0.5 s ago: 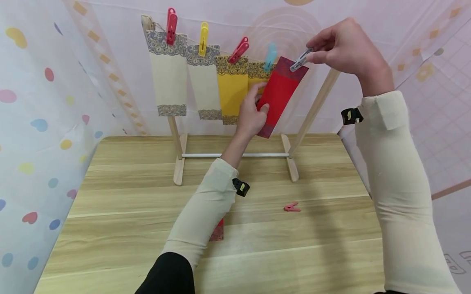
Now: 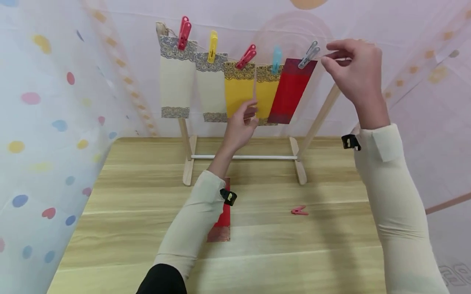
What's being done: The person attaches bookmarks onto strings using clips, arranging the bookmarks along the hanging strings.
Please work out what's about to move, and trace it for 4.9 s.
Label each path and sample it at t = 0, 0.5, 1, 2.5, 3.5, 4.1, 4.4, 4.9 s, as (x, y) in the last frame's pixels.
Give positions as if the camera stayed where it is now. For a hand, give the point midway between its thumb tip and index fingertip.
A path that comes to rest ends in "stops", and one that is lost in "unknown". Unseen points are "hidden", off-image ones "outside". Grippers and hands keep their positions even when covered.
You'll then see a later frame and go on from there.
red bookmark: (223, 220) (223, 220) (223, 220) (223, 220) (226, 206) (221, 204) stops
red clip: (299, 211) (299, 211) (299, 211) (299, 211) (296, 208) (294, 198) (296, 200) (292, 199)
left hand: (248, 111) (229, 119) (220, 135) (210, 189) (210, 194) (206, 195) (205, 196) (205, 201)
right hand: (312, 53) (297, 95) (278, 128) (273, 205) (285, 206) (284, 196) (284, 195) (281, 194)

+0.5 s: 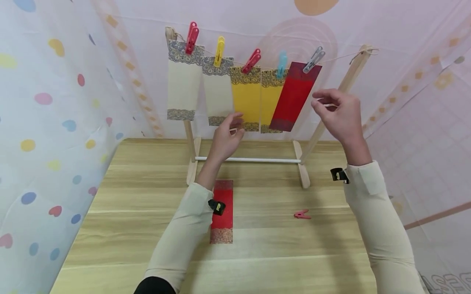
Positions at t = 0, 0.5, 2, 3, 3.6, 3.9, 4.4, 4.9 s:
red bookmark: (224, 214) (224, 214) (224, 214) (229, 204) (224, 202) (225, 201) (227, 200) (228, 198)
red clip: (302, 215) (302, 215) (302, 215) (300, 211) (298, 200) (299, 203) (295, 202) (296, 199)
left hand: (233, 122) (224, 138) (213, 192) (213, 197) (210, 198) stops
right hand: (302, 99) (282, 132) (276, 209) (289, 211) (288, 200) (288, 200) (284, 199) (288, 194)

